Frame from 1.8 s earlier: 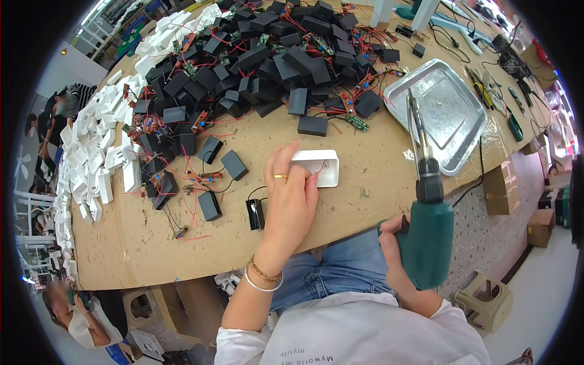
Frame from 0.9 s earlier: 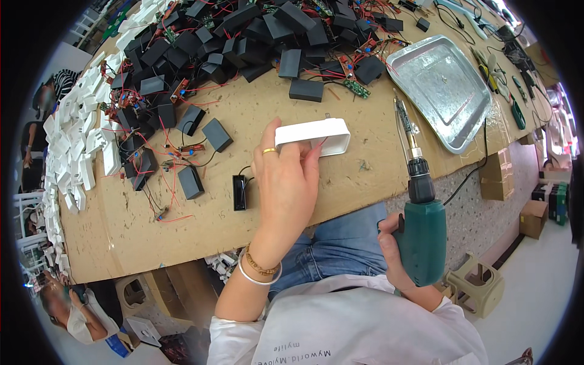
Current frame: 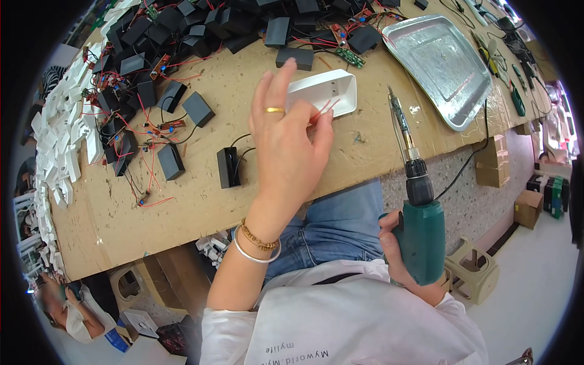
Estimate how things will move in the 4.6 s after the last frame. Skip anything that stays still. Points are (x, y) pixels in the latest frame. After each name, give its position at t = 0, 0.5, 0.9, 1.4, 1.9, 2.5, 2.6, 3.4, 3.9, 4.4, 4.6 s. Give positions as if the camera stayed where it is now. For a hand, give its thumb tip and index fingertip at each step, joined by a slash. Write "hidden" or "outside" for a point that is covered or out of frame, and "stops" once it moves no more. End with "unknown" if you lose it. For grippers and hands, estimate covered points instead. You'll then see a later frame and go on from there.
green soldering gun: (422, 217) (408, 218) (404, 211) (401, 205) (402, 206) (399, 210) (395, 211) (394, 211) (411, 196) (403, 193) (402, 193)
white plastic casing: (320, 96) (325, 92) (330, 88) (340, 90) (318, 107) (319, 104) (320, 104) (301, 80) (299, 83) (299, 83) (306, 94)
black battery box with wired circuit board: (228, 168) (235, 168) (239, 166) (247, 161) (231, 173) (233, 173) (233, 173) (232, 170) (222, 174) (235, 180) hidden
left hand: (323, 118)/(312, 119) (326, 113)/(317, 113) (329, 107)/(317, 104) (338, 103)/(333, 96) (314, 120)/(312, 115) (320, 116)/(314, 114) (321, 116)/(315, 113) (317, 102)/(306, 97) (173, 80)/(200, 72) (262, 71)/(245, 75) (286, 97)/(266, 87)
right hand: (377, 236)/(397, 215) (369, 237)/(390, 217) (376, 231)/(395, 213) (372, 227)/(393, 207) (372, 229)/(392, 207) (366, 234)/(388, 211) (363, 234)/(386, 211) (364, 233)/(386, 212) (375, 220)/(395, 200) stops

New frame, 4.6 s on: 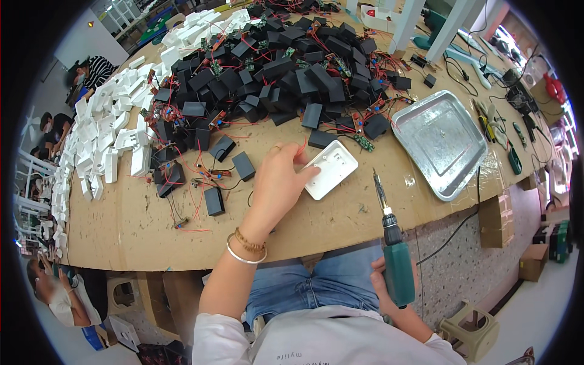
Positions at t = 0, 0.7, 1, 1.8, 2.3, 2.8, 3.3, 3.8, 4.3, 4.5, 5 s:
green soldering gun: (396, 253) (395, 255) (393, 256) (393, 253) (392, 251) (397, 202) (376, 221) (388, 201) (355, 201) (359, 199) (402, 177)
white plastic casing: (328, 170) (310, 169) (301, 159) stops
black battery box with wired circuit board: hidden hidden hidden hidden hidden (267, 218) (260, 221) (256, 230) (253, 231) (250, 233) hidden
left hand: (313, 169)/(299, 158) (291, 181)/(291, 175) (285, 176)/(276, 164) (293, 167)/(291, 150) (287, 185)/(288, 172) (330, 232)/(340, 224) (325, 244)/(329, 239) (333, 240)/(329, 234) (332, 239)/(321, 233) (330, 239)/(323, 232) (304, 168)/(297, 165)
right hand: (371, 275)/(388, 258) (370, 275)/(386, 258) (369, 275)/(386, 259) (367, 273)/(385, 256) (365, 271)/(382, 255) (345, 239)/(368, 211) (351, 234)/(370, 217) (356, 231)/(368, 212) (339, 232)/(353, 208) (343, 229)/(352, 208) (359, 214)/(364, 202)

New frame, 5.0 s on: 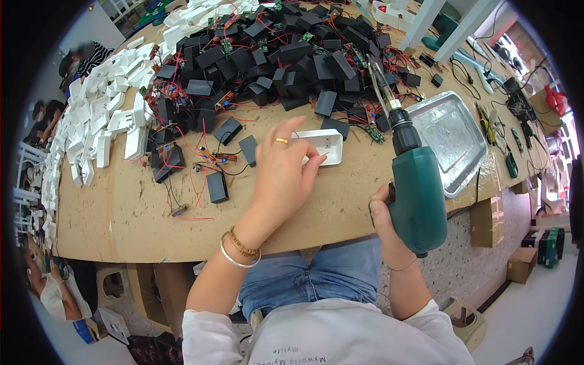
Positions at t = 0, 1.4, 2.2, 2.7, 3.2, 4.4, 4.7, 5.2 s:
green soldering gun: (415, 172) (430, 188) (430, 188) (432, 204) (421, 232) (376, 215) stops
black battery box with wired circuit board: hidden hidden (297, 225) (301, 232) (301, 235) stops
left hand: (316, 156)/(308, 153) (341, 221)/(348, 214) (316, 159)/(303, 164) (320, 163)/(307, 168) (321, 166)/(308, 170) stops
right hand: (371, 206)/(377, 195) (374, 212)/(377, 209) (383, 210)/(388, 204) (383, 225)/(388, 219) (379, 254)/(386, 243) (358, 249)/(368, 235) stops

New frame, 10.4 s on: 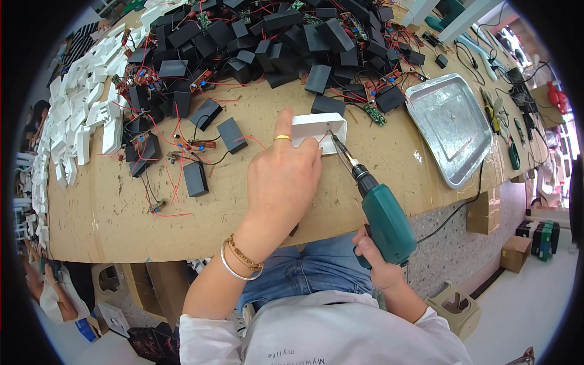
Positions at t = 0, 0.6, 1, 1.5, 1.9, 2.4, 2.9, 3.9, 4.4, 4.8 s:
green soldering gun: (381, 203) (394, 209) (393, 209) (391, 210) (388, 206) (384, 201) (396, 199) (353, 89) (373, 100) (378, 106)
white plastic casing: hidden (318, 133) (317, 133) (306, 130) (306, 130) (306, 130) (306, 130) (311, 131) (325, 146) (331, 149)
black battery box with wired circuit board: hidden (294, 230) (292, 231) (278, 221) (280, 218) (279, 216) (278, 215) (283, 219) (296, 226) (296, 231)
right hand: (358, 240)/(363, 227) (365, 243)/(365, 228) (361, 241)/(364, 227) (362, 241)/(366, 226) (361, 238)/(365, 224) (360, 233)/(364, 223) (359, 231)/(369, 216) (339, 140)/(358, 99) (347, 140)/(367, 110) (356, 153)/(377, 116)

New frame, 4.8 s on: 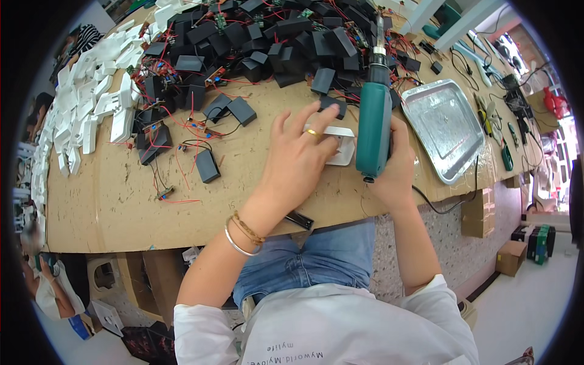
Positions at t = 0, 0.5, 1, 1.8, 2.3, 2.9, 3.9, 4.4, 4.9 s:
green soldering gun: (375, 105) (361, 97) (425, 138) (400, 235) (384, 238) (380, 241) (366, 224) (368, 219) (367, 219)
black battery box with wired circuit board: (299, 220) (294, 220) (302, 228) (308, 230) stops
right hand: (355, 148)/(375, 114) (354, 148)/(371, 107) (374, 169)/(401, 143) (360, 261)/(380, 238) (356, 262)/(372, 240) (360, 261)/(376, 238) (344, 256)/(359, 226) (343, 252)/(359, 224) (341, 250)/(358, 236)

